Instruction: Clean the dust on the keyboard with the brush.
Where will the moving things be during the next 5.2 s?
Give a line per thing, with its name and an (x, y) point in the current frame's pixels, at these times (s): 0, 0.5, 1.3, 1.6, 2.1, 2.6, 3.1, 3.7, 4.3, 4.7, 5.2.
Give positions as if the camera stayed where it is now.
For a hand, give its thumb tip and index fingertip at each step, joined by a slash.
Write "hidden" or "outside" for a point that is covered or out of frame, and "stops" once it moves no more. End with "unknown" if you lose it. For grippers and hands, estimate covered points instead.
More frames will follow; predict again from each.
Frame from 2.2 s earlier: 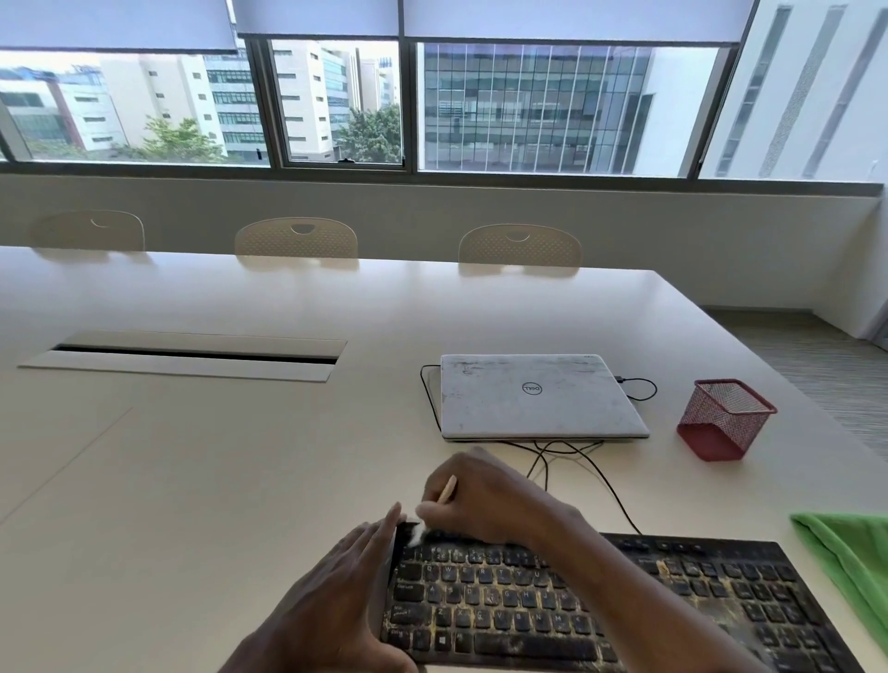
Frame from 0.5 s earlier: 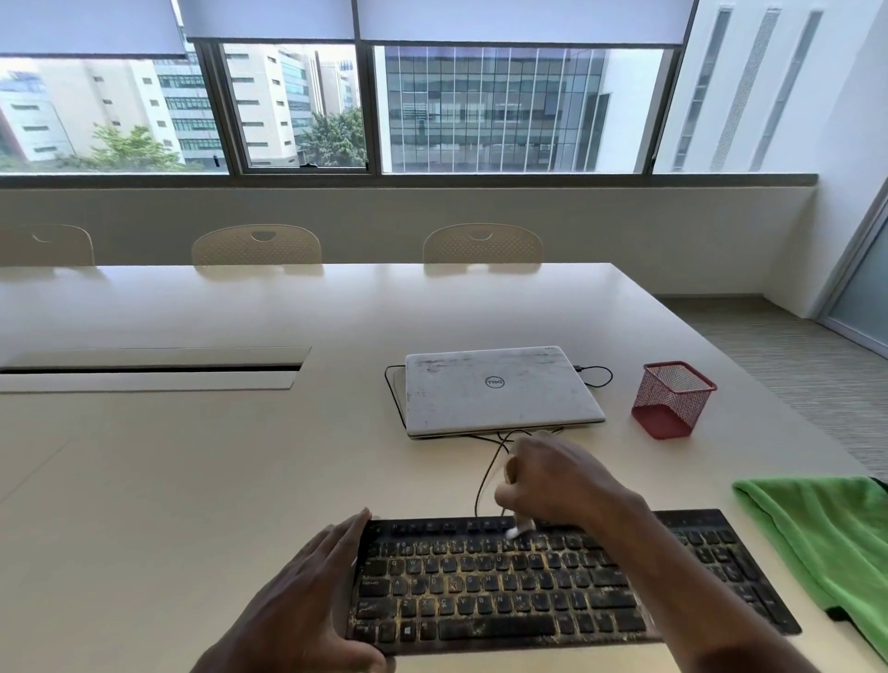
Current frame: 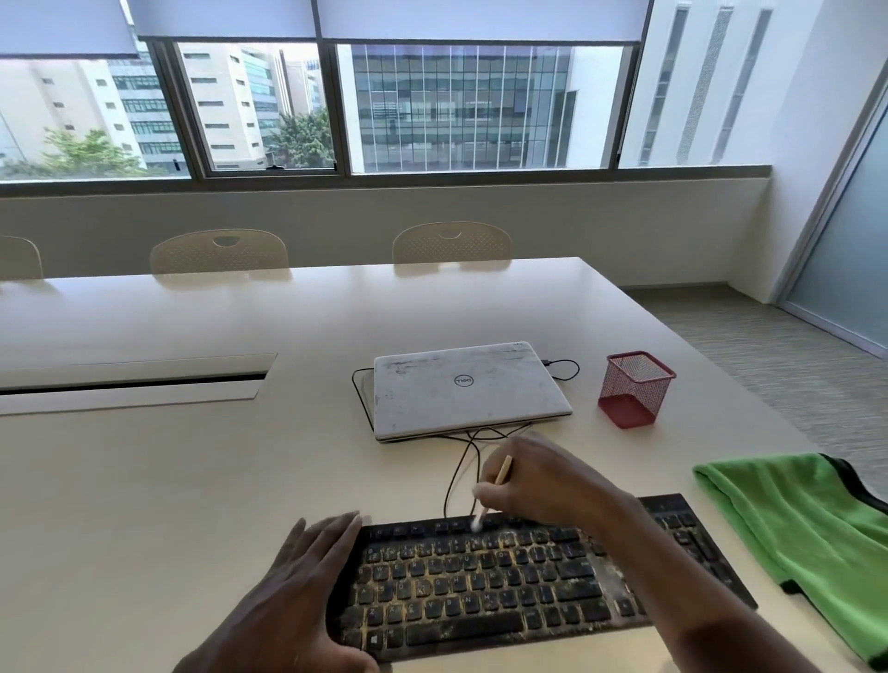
small wooden-handled brush: (493, 491) (543, 493) (571, 484) (587, 490) (593, 481) (606, 504) (617, 513) (610, 487) (614, 493) (631, 484) (636, 482)
left hand: (388, 661)/(364, 507) (507, 645)/(478, 487) (537, 646)/(509, 486) (560, 648)/(536, 489) (586, 642)/(557, 487) (586, 644)/(559, 486) (586, 644)/(556, 486) (590, 646)/(560, 487) (586, 643)/(557, 487) (604, 641)/(567, 483) (639, 633)/(591, 480)
right hand: (477, 490)/(503, 511) (525, 490)/(549, 504) (542, 468)/(584, 494) (564, 472)/(609, 496) (560, 470)/(601, 492) (580, 493)/(626, 516) (592, 504)/(642, 531) (589, 489)/(590, 490) (614, 504)/(599, 503) (633, 496)/(620, 496) (628, 483)/(649, 497)

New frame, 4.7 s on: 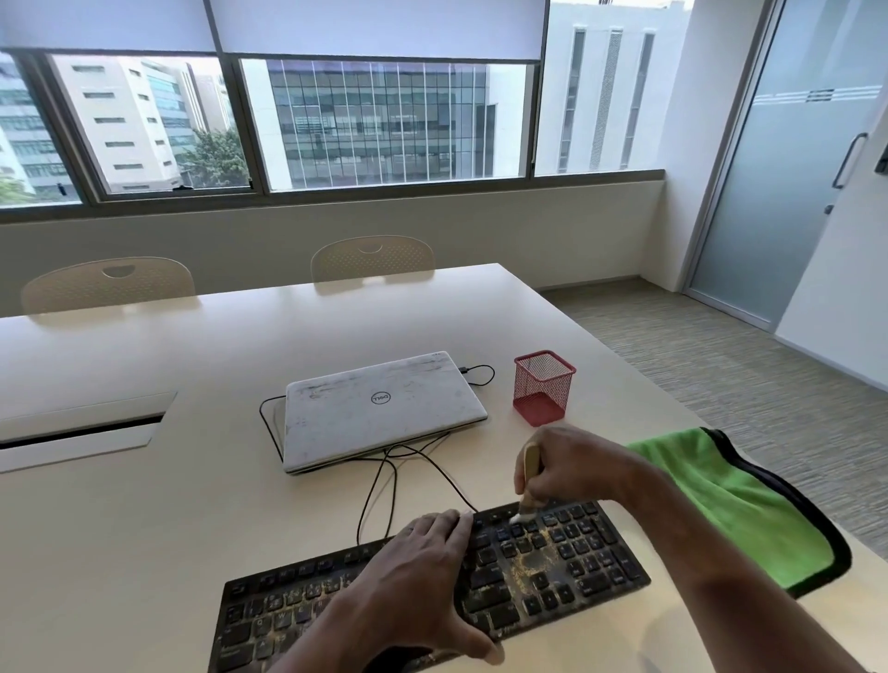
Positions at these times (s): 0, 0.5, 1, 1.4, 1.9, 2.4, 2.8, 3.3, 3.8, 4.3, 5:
small wooden-handled brush: (529, 483) (533, 480) (534, 479) (541, 477) (545, 476) (556, 474) (561, 473) (553, 492) (560, 496) (546, 489) (527, 479)
left hand: (509, 645)/(474, 491) (543, 629)/(497, 483) (552, 629)/(501, 482) (562, 626)/(510, 478) (562, 627)/(508, 472) (568, 625)/(513, 471) (569, 624)/(513, 471) (567, 627)/(512, 473) (565, 625)/(511, 472) (565, 626)/(512, 472) (540, 631)/(484, 470)
right hand: (532, 494)/(518, 496) (527, 482)/(546, 493) (527, 484)/(535, 495) (533, 489)/(526, 489) (538, 478)/(534, 483) (550, 483)/(552, 491) (556, 480)/(558, 491) (547, 505)/(538, 505) (556, 503)/(547, 512) (539, 499)/(528, 499) (523, 489)/(511, 489)

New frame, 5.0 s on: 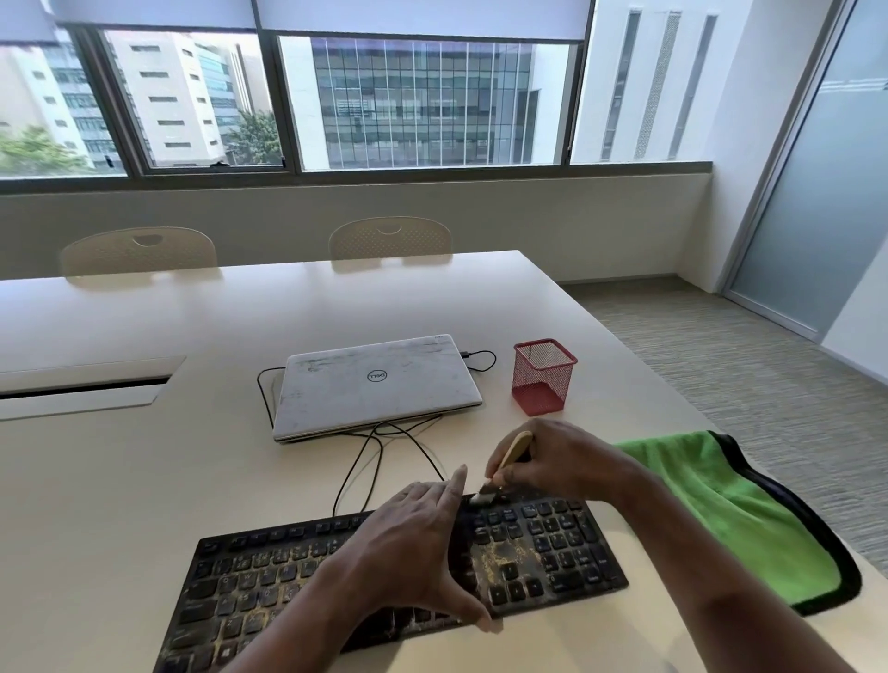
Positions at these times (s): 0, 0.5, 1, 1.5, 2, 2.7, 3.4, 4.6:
small wooden-handled brush: (504, 466) (490, 476) (480, 483) (494, 488) (505, 476) (512, 491) (513, 490) (517, 473)
right hand: (498, 476)/(486, 475) (482, 488)/(473, 488) (469, 489)/(465, 494) (486, 497)/(478, 502) (499, 483)/(495, 490) (500, 493)/(520, 506) (498, 488)/(516, 500) (511, 469)/(526, 486)

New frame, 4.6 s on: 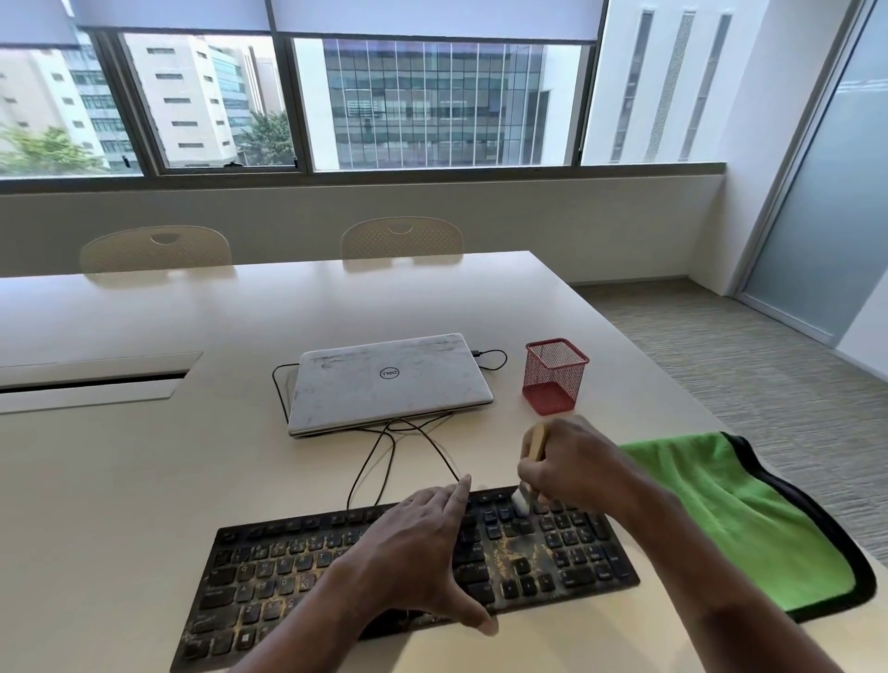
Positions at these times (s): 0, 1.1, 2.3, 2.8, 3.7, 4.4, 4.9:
small wooden-handled brush: (530, 469) (542, 499) (530, 508) (521, 500) (520, 502) (525, 481) (526, 487)
right hand: (524, 465)/(538, 482) (538, 505)/(538, 514) (530, 528)/(517, 535) (521, 510)/(499, 521) (512, 514)/(512, 522) (518, 490)/(521, 501) (519, 491)/(527, 506)

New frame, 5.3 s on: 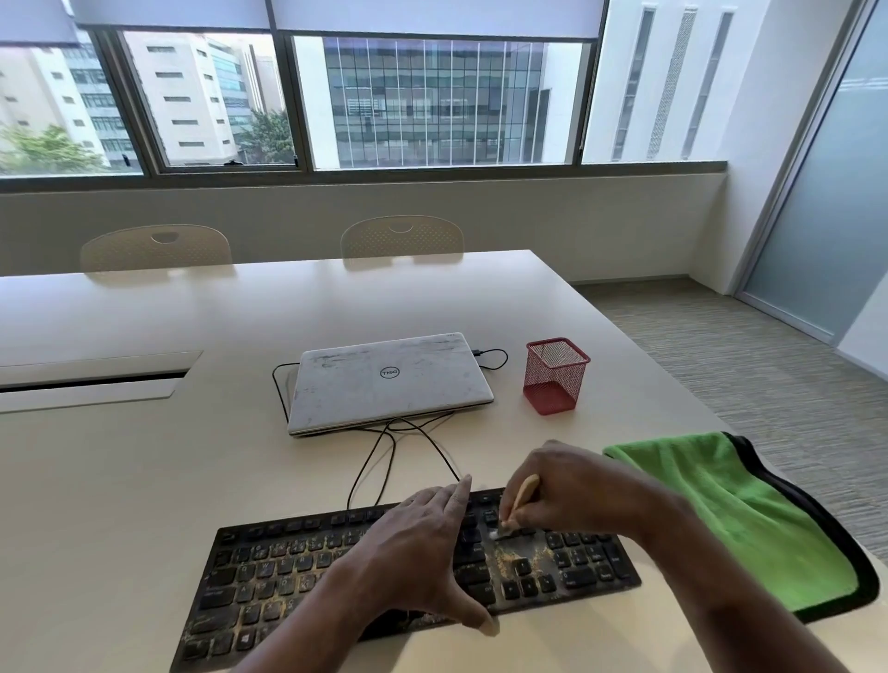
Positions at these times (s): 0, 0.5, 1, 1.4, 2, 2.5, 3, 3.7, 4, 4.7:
small wooden-handled brush: (518, 506) (521, 517) (504, 487) (515, 495) (537, 484) (519, 487) (479, 475) (305, 487) (253, 510) (200, 522)
left hand: (502, 621)/(471, 461) (499, 622)/(470, 461) (501, 622)/(470, 462) (501, 624)/(470, 462) (500, 622)/(470, 459) (481, 626)/(454, 464) (389, 640)/(372, 475) (212, 672)/(223, 494) outside/(215, 496) outside/(200, 494)
right hand: (507, 520)/(496, 519) (513, 527)/(505, 529) (497, 501)/(485, 503) (506, 506)/(494, 504) (532, 494)/(519, 493) (512, 498)/(501, 498) (460, 485)/(458, 493) (307, 495)/(292, 488) (247, 510)/(241, 511) (181, 520)/(192, 529)

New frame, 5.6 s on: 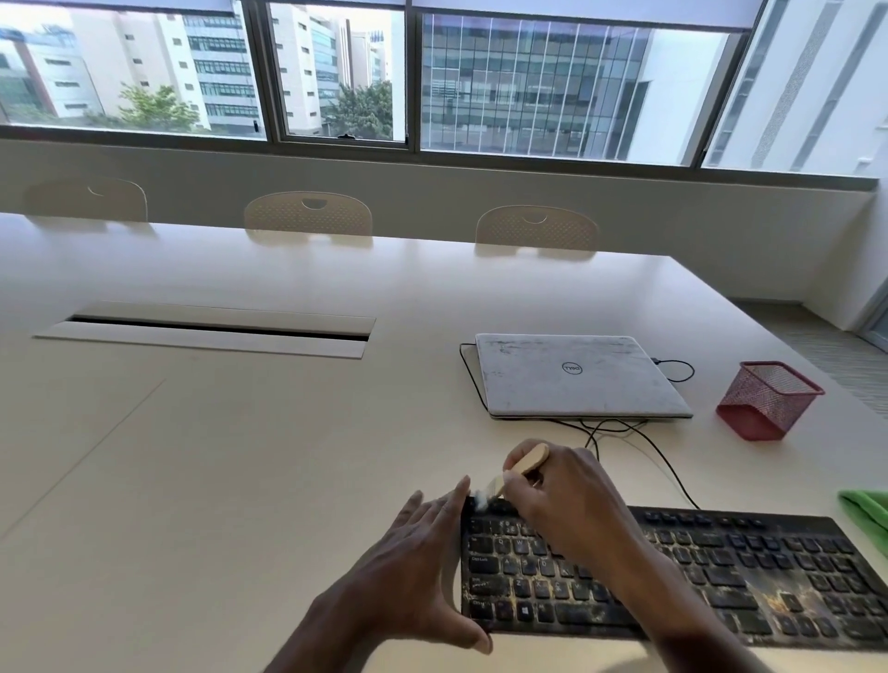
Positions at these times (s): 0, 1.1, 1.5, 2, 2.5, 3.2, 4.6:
small wooden-handled brush: (511, 475) (515, 488) (518, 493) (546, 476) (555, 494) (571, 490) (583, 485)
left hand: (499, 645)/(470, 466) (510, 643)/(487, 463) (511, 639)/(486, 463) (524, 641)/(495, 465) (539, 641)/(502, 467) (560, 643)/(521, 464) (572, 647)/(535, 466)
right hand: (503, 469)/(499, 480) (503, 482)/(501, 496) (507, 488)/(507, 506) (540, 469)/(534, 483) (541, 487)/(547, 511) (560, 483)/(561, 502) (567, 474)/(571, 491)

